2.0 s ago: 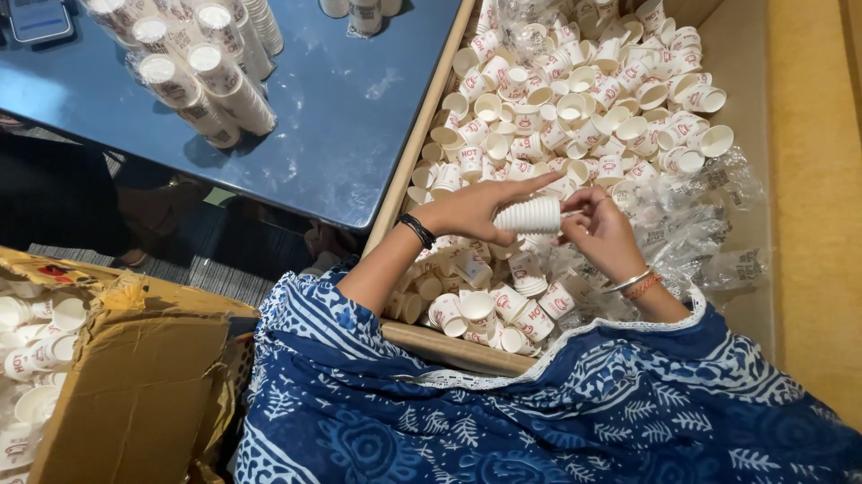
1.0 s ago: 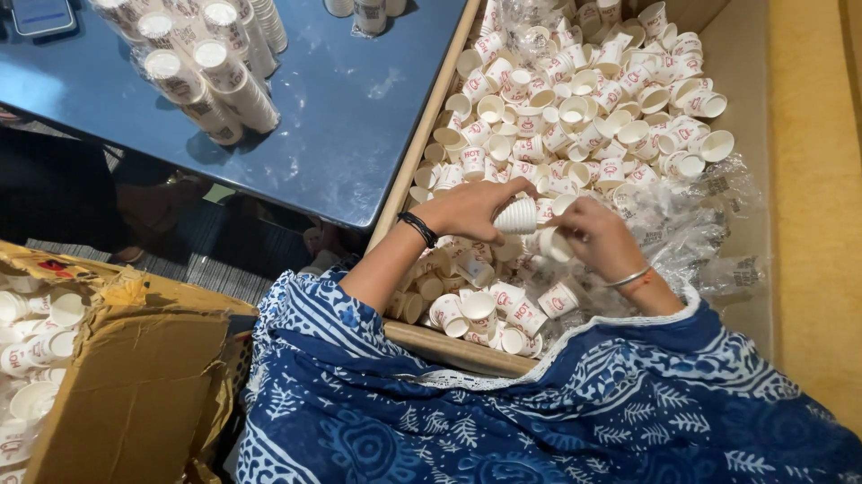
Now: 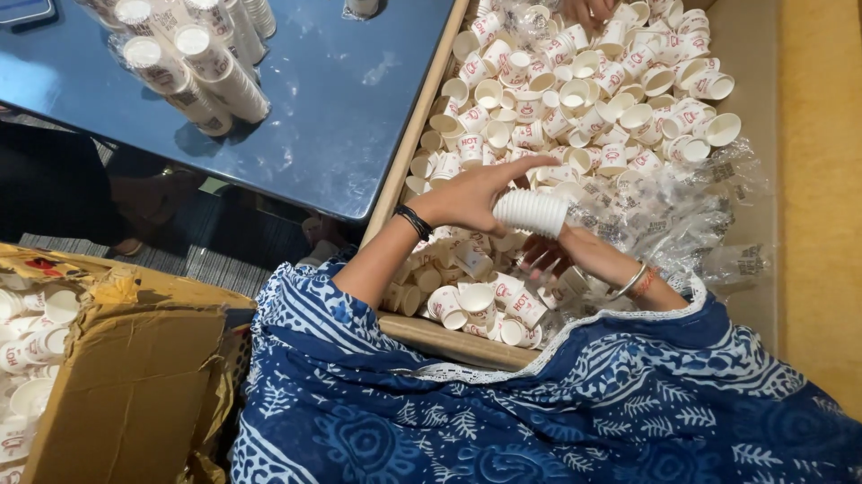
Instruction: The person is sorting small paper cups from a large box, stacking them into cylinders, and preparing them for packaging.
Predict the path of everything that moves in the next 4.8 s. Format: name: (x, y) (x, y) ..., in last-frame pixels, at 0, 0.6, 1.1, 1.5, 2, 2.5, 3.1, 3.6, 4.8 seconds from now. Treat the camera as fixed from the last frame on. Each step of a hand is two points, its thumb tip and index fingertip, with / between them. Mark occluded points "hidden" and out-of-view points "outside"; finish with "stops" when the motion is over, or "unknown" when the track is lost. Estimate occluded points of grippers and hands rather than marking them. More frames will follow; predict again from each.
tall stack of paper cups: (531, 212) (526, 187) (528, 217) (527, 186) (529, 192) (530, 208) (586, 185) (659, 138) (584, 184)
clear plastic sleeve: hidden hidden hidden hidden hidden hidden hidden (557, 190) (524, 135)
white paper cup with red print: (508, 290) (509, 292) (565, 216) (562, 186) (561, 193) hidden hidden hidden hidden
white paper cup with red print: (555, 293) (555, 293) (555, 293) (555, 293) (550, 292) (577, 209) hidden hidden hidden
left hand: (502, 237)/(555, 159) (504, 219)/(535, 165) (501, 232)/(538, 192) (500, 220)/(529, 173) (497, 218)/(530, 174) (492, 228)/(523, 188) (558, 221)/(549, 129) (529, 190)/(532, 181) (510, 157)/(525, 125)
right hand: (559, 219)/(534, 236) (525, 280)/(518, 273) (582, 198)/(574, 195) (574, 201)/(553, 214) (562, 300)/(545, 276) (571, 210)/(569, 190) (631, 176)/(570, 160) (737, 150)/(661, 108) (621, 182)/(569, 159)

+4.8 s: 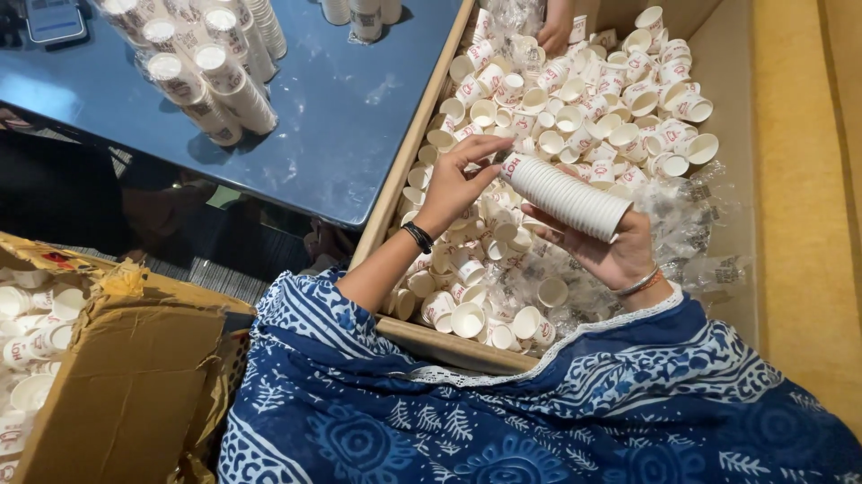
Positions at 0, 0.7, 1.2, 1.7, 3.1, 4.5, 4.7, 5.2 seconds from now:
tall stack of paper cups: (566, 196) (556, 214) (560, 205) (547, 199) (562, 206) (531, 185) (535, 182) (266, 50)
clear plastic sleeve: (509, 151) (498, 172) (498, 166) (501, 150) (565, 201) (540, 182) (542, 179) (283, 44)
left hand: (496, 170)/(510, 141) (486, 180)/(509, 156) (490, 179)/(513, 157) (502, 192)/(535, 162) (531, 224)/(509, 147) (477, 145)/(449, 121) (502, 204)/(495, 133) (330, 93)/(289, 81)
right hand: (599, 194)/(552, 173) (608, 223)/(537, 171) (601, 197)/(547, 175) (573, 210)/(566, 191) (604, 205)/(611, 180) (556, 216)/(576, 173) (561, 212)/(580, 172) (568, 210)/(574, 172)

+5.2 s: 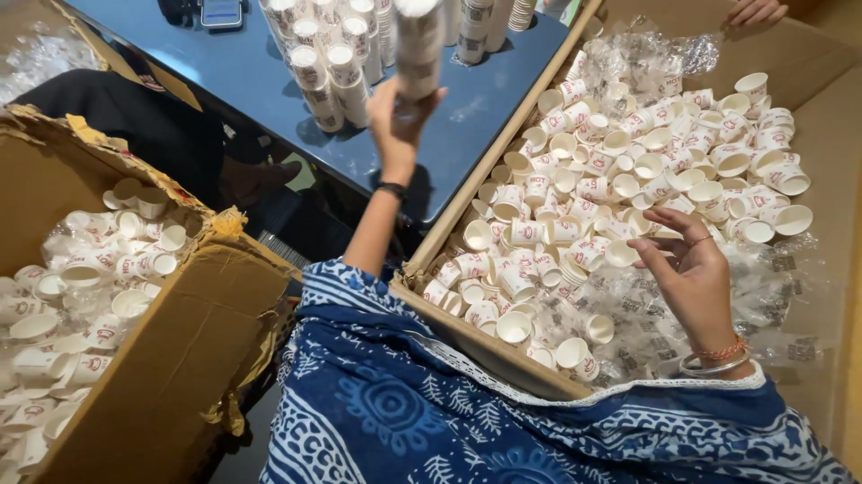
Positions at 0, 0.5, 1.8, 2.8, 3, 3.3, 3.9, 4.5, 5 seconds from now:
tall stack of paper cups: (418, 47) (336, 105) (314, 11) (332, 25) stops
clear plastic sleeve: (418, 47) (336, 107) (315, 21) hidden hidden hidden hidden hidden hidden
bunch of wrapped cup stacks: (330, 56) (330, 56) (339, 4) (363, 18) stops
left hand: (444, 96)/(413, 79) (367, 136)/(290, 121) (348, 51)/(268, 13) (368, 285)/(343, 258) (367, 296)/(341, 262) (350, 312)/(326, 265) (287, 199)/(281, 183) (557, 239)/(554, 237) (566, 268)/(569, 234)
right hand: (645, 244)/(660, 210) (630, 257)/(638, 230) (684, 279)/(698, 253) (576, 385)/(542, 369) (610, 341)/(581, 330) (695, 335)/(670, 318) outside (542, 311)/(535, 268) (614, 261)/(613, 239)

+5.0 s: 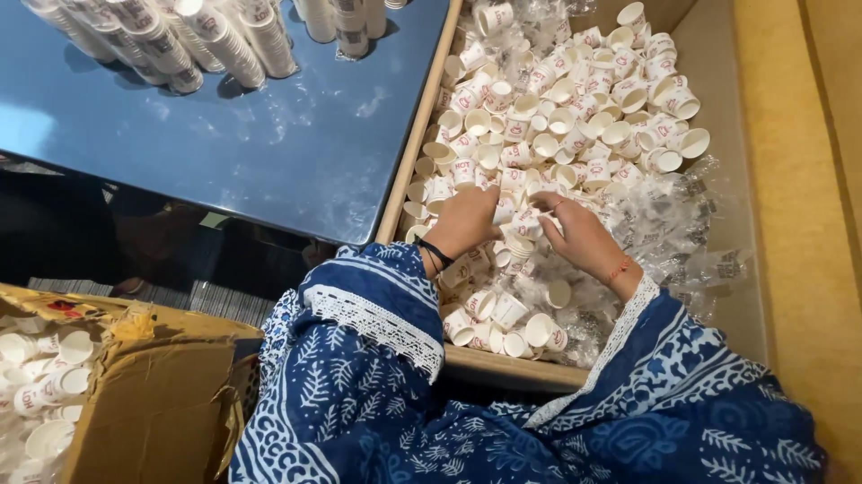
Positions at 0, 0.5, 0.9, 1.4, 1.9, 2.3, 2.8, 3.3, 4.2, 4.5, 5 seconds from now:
short stack of paper cups: (502, 210) (505, 214) (509, 216) (504, 220) (519, 214) (519, 209) (514, 210) (498, 218) (498, 225) (499, 226) (510, 205)
white paper cup with red print: (508, 311) (508, 311) (508, 311) (508, 311) (508, 311) (508, 311) (508, 311) (520, 293) hidden hidden hidden
white paper cup with red print: (481, 304) (481, 304) (481, 304) (481, 304) (481, 304) (481, 304) (481, 304) (481, 304) (474, 308) (540, 239) (521, 208)
left hand: (501, 239)/(494, 205) (497, 261)/(496, 222) (523, 251)/(513, 187) (504, 239)/(493, 206) (528, 255)/(516, 215) (529, 239)/(510, 194) (533, 241)/(532, 181) (503, 231)/(491, 200) (492, 259)/(490, 220) (496, 248)/(497, 215) (532, 230)/(532, 199)
right hand: (541, 220)/(535, 199) (536, 243)/(538, 236) (524, 227)/(514, 234) (519, 264)/(513, 247) (540, 221)/(547, 197) (543, 219)/(550, 196) (534, 225)/(528, 211) (520, 281)/(509, 280) (493, 317)/(478, 314) (535, 241)/(527, 239) (537, 220)/(536, 218)

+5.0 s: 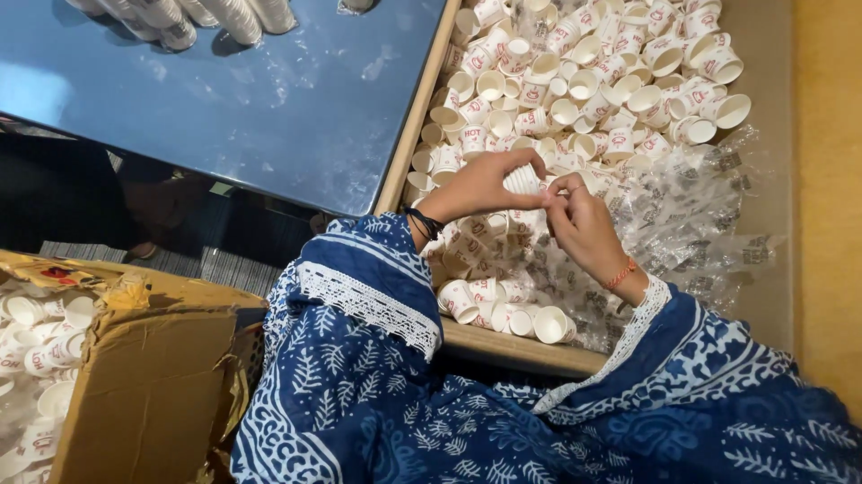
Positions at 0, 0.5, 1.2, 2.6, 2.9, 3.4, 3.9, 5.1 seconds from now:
short stack of paper cups: (524, 181) (514, 198) (516, 217) (508, 196) (506, 205) (519, 202) (502, 194) (508, 199)
white paper cup with red print: (485, 292) (484, 296) (528, 218) hidden hidden hidden hidden hidden
white paper cup with red print: hidden hidden hidden (528, 284) (544, 242) (534, 202) hidden hidden
left hand: (547, 208)/(547, 176) (528, 220)/(524, 190) (517, 246)/(534, 207) (516, 218)/(511, 180) (510, 229)/(508, 189) (528, 242)/(546, 193) (497, 220)/(494, 180) (502, 231)/(529, 177)
right hand: (551, 198)/(551, 196) (503, 323)/(484, 309) (541, 214)/(537, 205) (528, 314)/(523, 285) (547, 235)/(532, 225) (533, 216)/(536, 186) (529, 228)/(517, 225) (528, 207)/(514, 217)

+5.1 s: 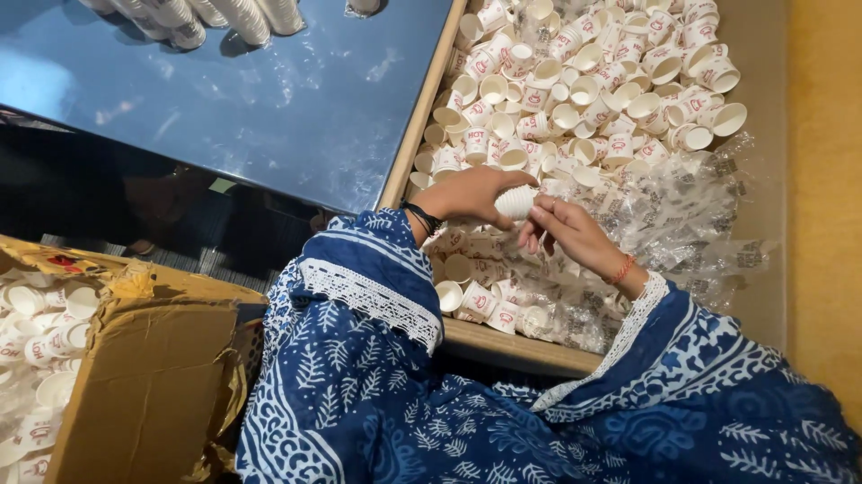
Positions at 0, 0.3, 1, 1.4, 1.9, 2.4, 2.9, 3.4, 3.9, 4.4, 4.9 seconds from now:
short stack of paper cups: (516, 202) (501, 189) (515, 204) (501, 192) (507, 205) (507, 199) (503, 197) (525, 204) (518, 183) (519, 185) (510, 182)
white paper cup with red print: hidden hidden hidden (482, 280) (479, 282) (540, 204) hidden hidden hidden hidden hidden
white paper cup with red print: hidden hidden hidden hidden hidden (501, 265) (500, 261) (556, 198) hidden hidden hidden
white paper cup with red print: hidden hidden hidden hidden hidden hidden hidden hidden (515, 274) (551, 189) hidden
left hand: (508, 233)/(537, 180) (490, 211)/(492, 176) (504, 230)/(527, 182) (487, 218)/(496, 176) (492, 230)/(509, 185) (487, 225)/(504, 180) (488, 224)/(507, 178) (502, 234)/(531, 182) (497, 221)/(527, 173) (500, 212)/(528, 162) (491, 215)/(522, 159)
right hand: (535, 210)/(520, 220) (555, 238)/(531, 219) (537, 231)/(535, 212) (496, 289)/(486, 273) (491, 283)/(480, 273) (546, 216)/(549, 212) (500, 256)/(509, 235) (558, 200)/(547, 195) (509, 237)/(492, 243) (560, 195)/(553, 204) (513, 237)/(513, 231)

